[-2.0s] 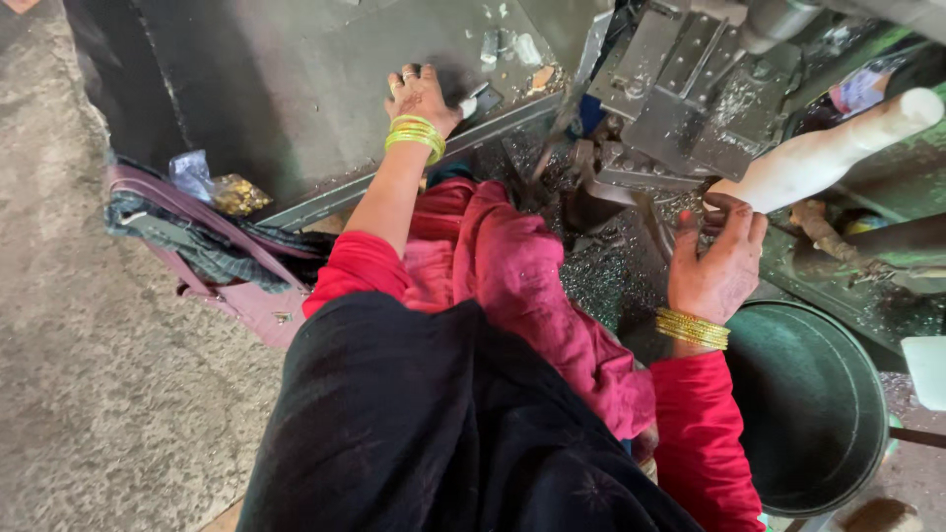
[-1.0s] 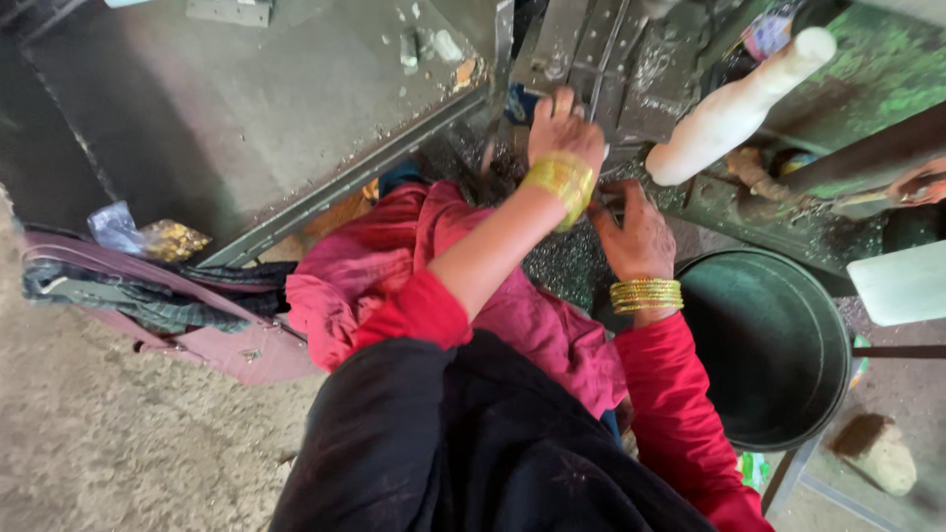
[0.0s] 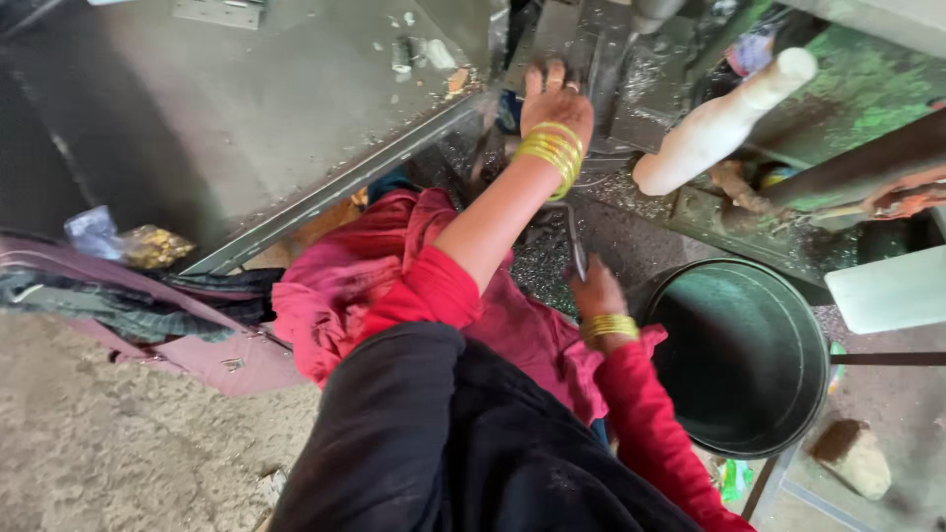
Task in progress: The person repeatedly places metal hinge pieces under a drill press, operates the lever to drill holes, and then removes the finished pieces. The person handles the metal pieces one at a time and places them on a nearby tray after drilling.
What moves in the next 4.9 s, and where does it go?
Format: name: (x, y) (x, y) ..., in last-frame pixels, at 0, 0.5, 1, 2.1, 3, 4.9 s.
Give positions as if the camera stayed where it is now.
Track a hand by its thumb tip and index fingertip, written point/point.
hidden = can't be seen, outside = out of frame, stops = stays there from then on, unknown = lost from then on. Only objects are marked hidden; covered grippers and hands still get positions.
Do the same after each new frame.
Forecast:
bent metal lever handle: (573, 244) (578, 242) (579, 239) (583, 226) (580, 232) (596, 197)
steel butt hinge: (582, 66) (583, 52) (581, 34) (588, 74) (579, 51) (599, 38)
left hand: (576, 126)/(575, 107) (582, 105)/(578, 89) (576, 106)/(578, 82) (580, 140)/(567, 144) (565, 100)/(564, 71) unknown
right hand: (567, 268)/(585, 269) (570, 273)/(590, 269) (576, 260)/(602, 246) (585, 242)/(603, 230) (578, 266)/(596, 265) (723, 219)/(741, 218)

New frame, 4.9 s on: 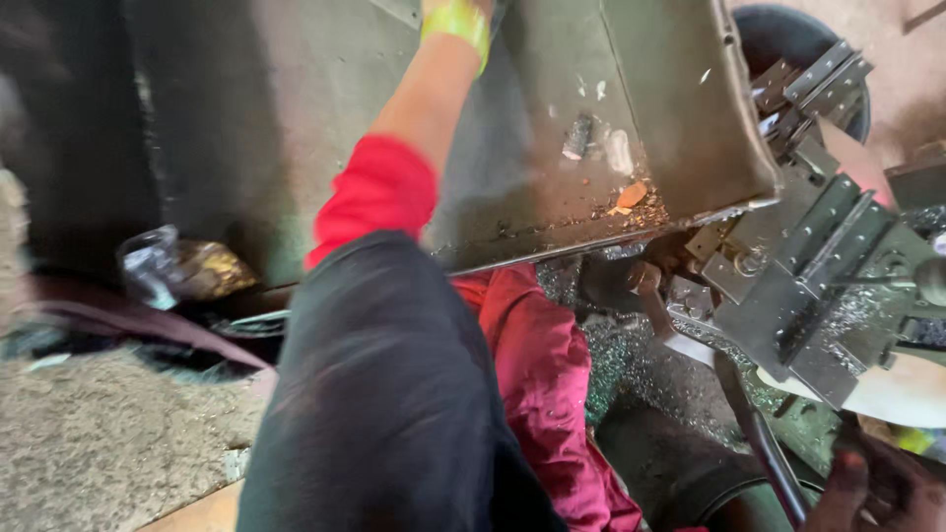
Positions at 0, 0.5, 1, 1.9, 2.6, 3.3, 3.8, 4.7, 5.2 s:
bent metal lever handle: (754, 429) (754, 429) (754, 429) (754, 429) (754, 429) (696, 419) (643, 387) (643, 386) (651, 392)
steel butt hinge: hidden hidden hidden (516, 52) (752, 166) (752, 264) (754, 245) (773, 225) (787, 198)
right hand: (844, 457)/(860, 457) (835, 429)/(847, 422) (830, 434)/(835, 432) (766, 394)/(785, 389) (716, 401)/(732, 396) (658, 391)/(692, 377) (608, 386)/(636, 378) (615, 391)/(634, 393) (625, 401)/(641, 402)

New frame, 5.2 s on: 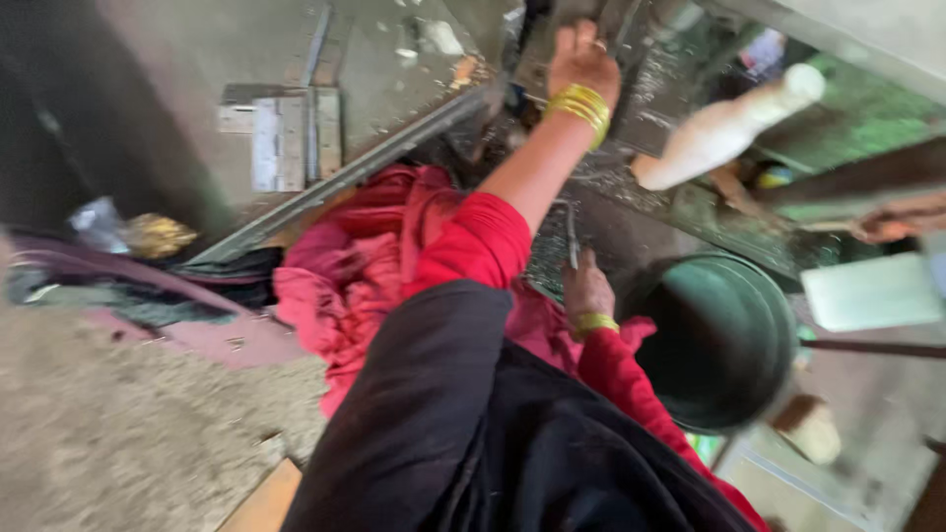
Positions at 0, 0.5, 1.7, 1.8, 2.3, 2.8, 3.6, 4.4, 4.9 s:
bent metal lever handle: (572, 236) (571, 235) (584, 228) (569, 238) (570, 239) (571, 236) (589, 226) (593, 212) (586, 219)
steel butt hinge: (606, 30) (601, 16) (595, 77) (594, 72) (601, 61) (601, 39) (610, 20) hidden hidden
steel butt hinge: (278, 143) (278, 143) (278, 143) (278, 143) (278, 143) (278, 143) (278, 143) (312, 92) (553, 40)
left hand: (604, 70)/(594, 63) (599, 64)/(595, 47) (583, 132)/(577, 127) (582, 117)/(575, 114) (595, 106)/(586, 108) (586, 93)/(578, 78) (506, 104)/(508, 83) (333, 93)/(303, 75) (563, 78)/(571, 55)
right hand: (568, 262)/(584, 260) (561, 264)/(579, 254) (575, 252)/(599, 238) (565, 258)/(585, 246) (563, 254)/(576, 248) (561, 259)/(571, 260) (591, 251)/(616, 235) (604, 222)/(616, 211) (590, 231)/(604, 218)

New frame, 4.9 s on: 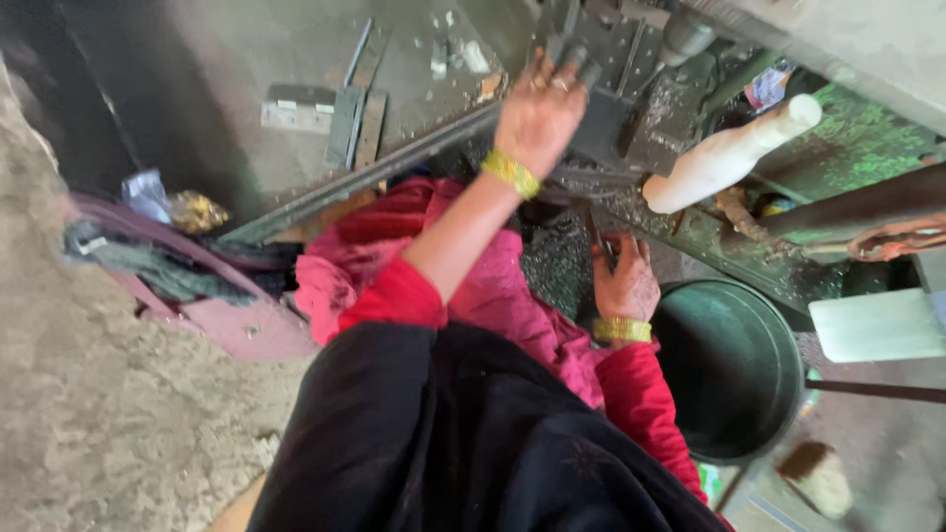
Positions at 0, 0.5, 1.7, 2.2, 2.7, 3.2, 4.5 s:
bent metal lever handle: (594, 233) (597, 246) (580, 255) (577, 257) (581, 258) (603, 232) (577, 258)
steel butt hinge: (573, 62) (602, 107) (607, 94) (614, 83) (619, 50) (614, 106) (615, 89)
left hand: (580, 102)/(588, 82) (587, 161)/(589, 152) (605, 131)/(602, 133) (606, 122)/(605, 113) (620, 98)/(616, 85) (605, 144)/(616, 124) (607, 129)/(595, 134)
right hand: (597, 248)/(611, 236) (585, 264)/(608, 244) (568, 276)/(583, 277) (568, 281)/(585, 284) (567, 277)/(582, 279) (616, 226)/(635, 210) (568, 271)/(584, 278)

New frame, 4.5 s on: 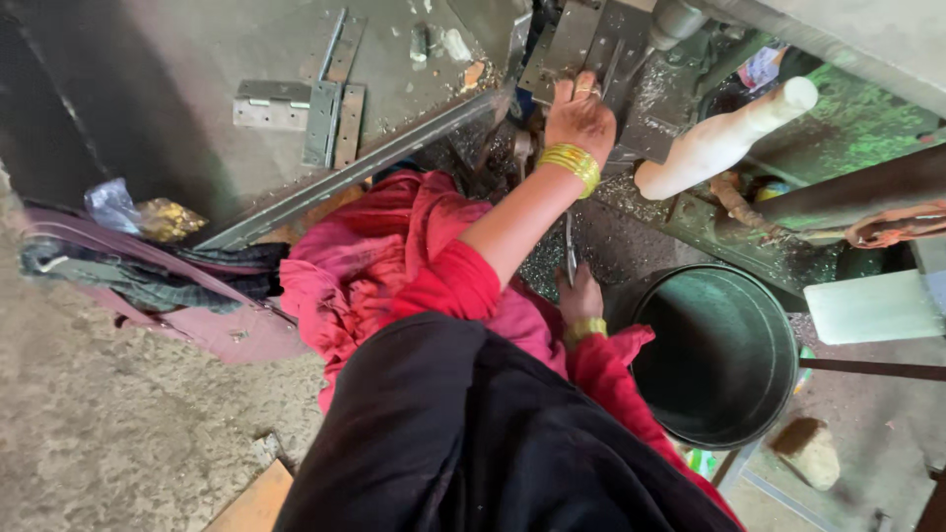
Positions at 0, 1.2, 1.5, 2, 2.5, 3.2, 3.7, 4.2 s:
bent metal lever handle: (569, 248) (580, 243) (592, 226) (592, 226) (592, 232) (573, 246) stops
steel butt hinge: (603, 74) (588, 51) (619, 48) (619, 48) hidden hidden hidden hidden
steel butt hinge: (333, 126) (333, 126) (340, 122) (553, 90) (595, 99) (589, 78) (594, 79) (597, 64)
left hand: (596, 116)/(584, 121) (577, 103)/(581, 86) (354, 118)/(320, 96) (531, 86)/(533, 73) (578, 156)/(572, 153) (587, 124)/(577, 129) (571, 68)/(576, 54) (599, 98)/(593, 93)
right hand: (560, 261)/(577, 268) (570, 267)/(585, 259) (622, 213)/(642, 200) (608, 227)/(622, 213) (585, 239)/(605, 221) (566, 260)/(586, 261) (563, 263)/(582, 270) (565, 259)/(578, 266)

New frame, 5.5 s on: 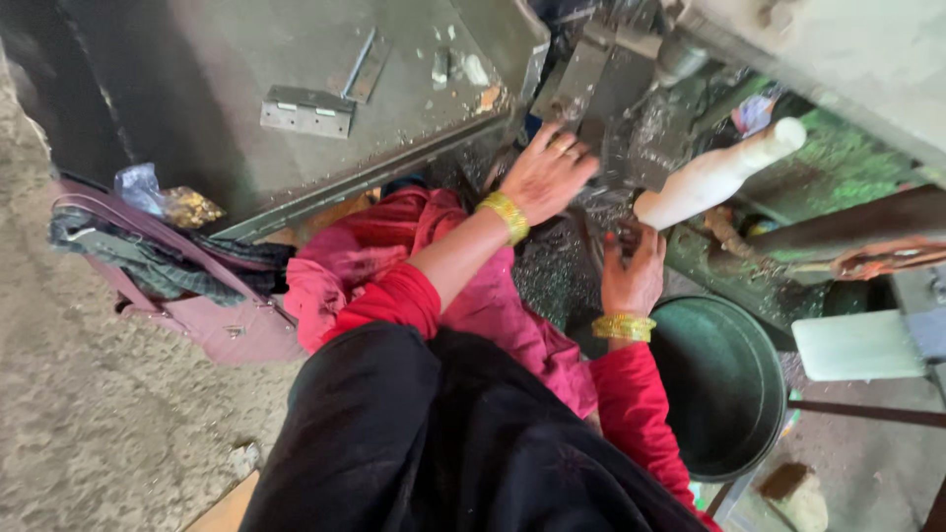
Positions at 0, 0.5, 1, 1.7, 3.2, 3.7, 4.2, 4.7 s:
bent metal lever handle: (590, 239) (590, 249) (573, 272) (592, 261) (603, 238) stops
steel butt hinge: (591, 133) (599, 132) (598, 113) (612, 92) (625, 77) (625, 77) (625, 77) hidden
steel butt hinge: (358, 65) (358, 65) (358, 65) (358, 65) (375, 64) (400, 96) (595, 130) (602, 122)
left hand: (586, 174)/(598, 160) (601, 169)/(598, 151) (596, 157)/(591, 148) (598, 149)/(593, 148) (392, 91)/(353, 53) (402, 110)/(380, 96) (593, 167)/(608, 124) (598, 168)/(592, 158)
right hand: (610, 238)/(628, 225) (603, 248)/(615, 238) (557, 288)/(571, 291) (579, 281)/(594, 288) (655, 208)/(668, 203) (640, 212)/(653, 206) (624, 226)/(636, 216) (600, 248)/(616, 237)

